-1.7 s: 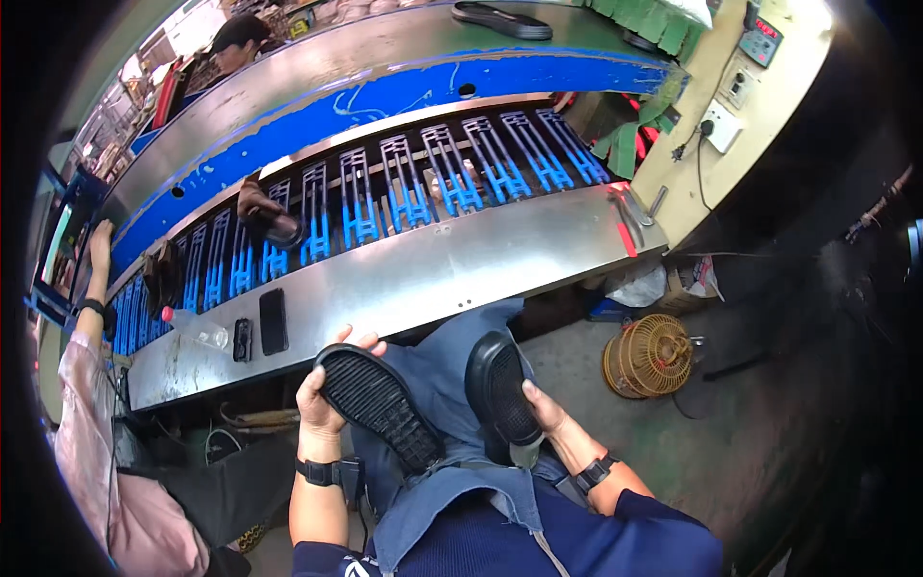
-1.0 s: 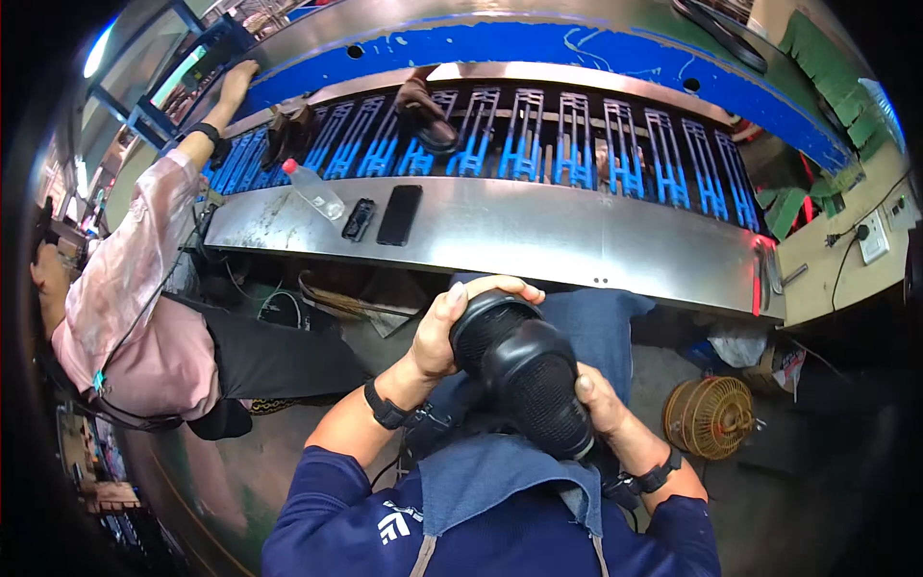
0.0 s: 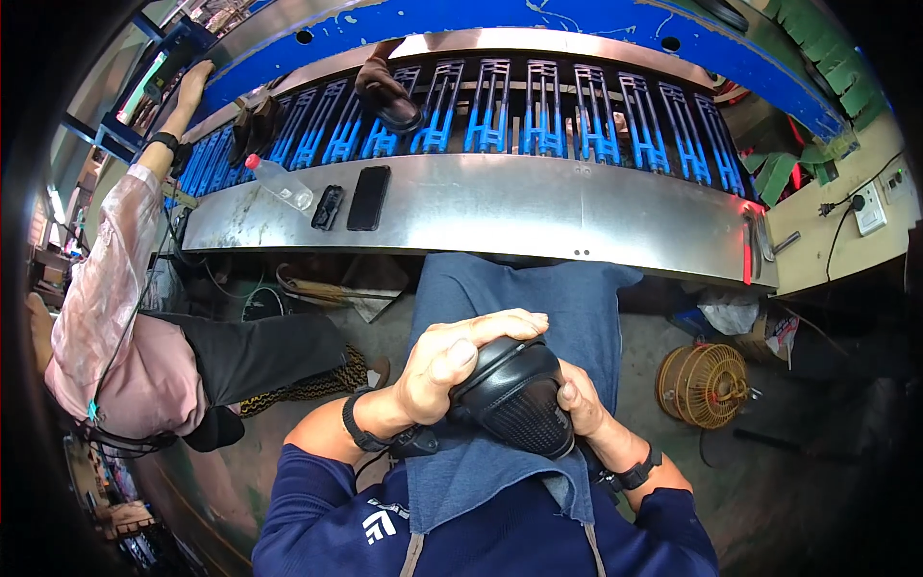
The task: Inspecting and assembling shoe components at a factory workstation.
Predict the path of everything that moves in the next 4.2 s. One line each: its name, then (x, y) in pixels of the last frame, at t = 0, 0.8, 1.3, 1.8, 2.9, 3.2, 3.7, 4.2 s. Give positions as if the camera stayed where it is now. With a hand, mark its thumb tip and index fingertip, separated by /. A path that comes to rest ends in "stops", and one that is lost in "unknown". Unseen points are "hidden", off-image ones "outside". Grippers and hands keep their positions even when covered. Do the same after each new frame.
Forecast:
black rubber shoe sole: (485, 366) (519, 350) (544, 333) (547, 332) (501, 326) (509, 321) (494, 337) (506, 388)
black shoe upper on green last: (525, 404) (548, 391) (578, 366) (577, 370) (463, 368) (474, 368) (470, 371) (507, 332)
left hand: (463, 346)/(530, 336) (538, 390)/(521, 298) (557, 361)/(567, 266) (536, 355)/(557, 266) (456, 333)/(442, 244) (466, 321)/(449, 249) (449, 296)/(471, 265) (490, 292)/(503, 309)
right hand: (564, 388)/(518, 365) (586, 375)/(531, 354) (609, 324)/(551, 318) (615, 317)/(552, 313) (485, 345)/(481, 269) (510, 328)/(486, 280) (510, 393)/(514, 335) (507, 364)/(495, 295)

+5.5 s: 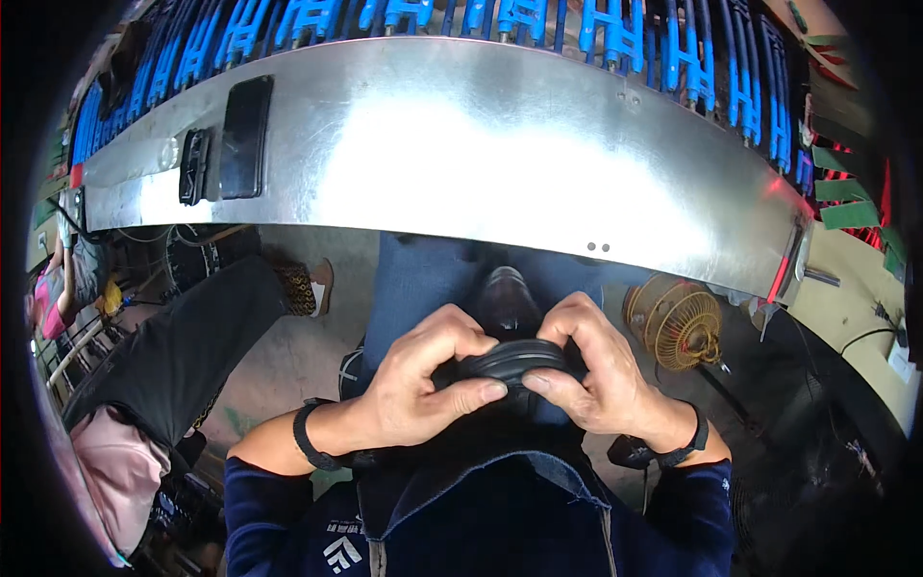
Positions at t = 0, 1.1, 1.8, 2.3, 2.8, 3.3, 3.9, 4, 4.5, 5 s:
black rubber shoe sole: (512, 361) (502, 527) (475, 429) (520, 318) (501, 285) (552, 423) (564, 334) (537, 220) hidden hidden
black shoe upper on green last: (506, 310) (514, 504) (461, 465) (495, 394) (487, 372) (566, 401) (563, 285) (524, 171) hidden hidden
black shoe upper on green last: hidden hidden hidden hidden hidden (805, 93) (805, 93) (805, 93) (782, 137) (735, 204)
left hand: (501, 403)/(491, 365) (496, 521)/(543, 455) (475, 483)/(440, 383) (518, 363)/(500, 276) (498, 337)/(446, 253) (460, 408)/(462, 384) (544, 346)/(533, 242) (519, 199)/(494, 143) (337, 4)/outside unknown
right hand: (522, 395)/(545, 350) (539, 513)/(506, 477) (478, 470)/(555, 399) (530, 364)/(553, 279) (509, 329)/(547, 258) (657, 424)/(653, 374) (714, 251)/(660, 226) (733, 172)/(711, 155) (758, 88)/(780, 92) (720, 236)/(714, 223)

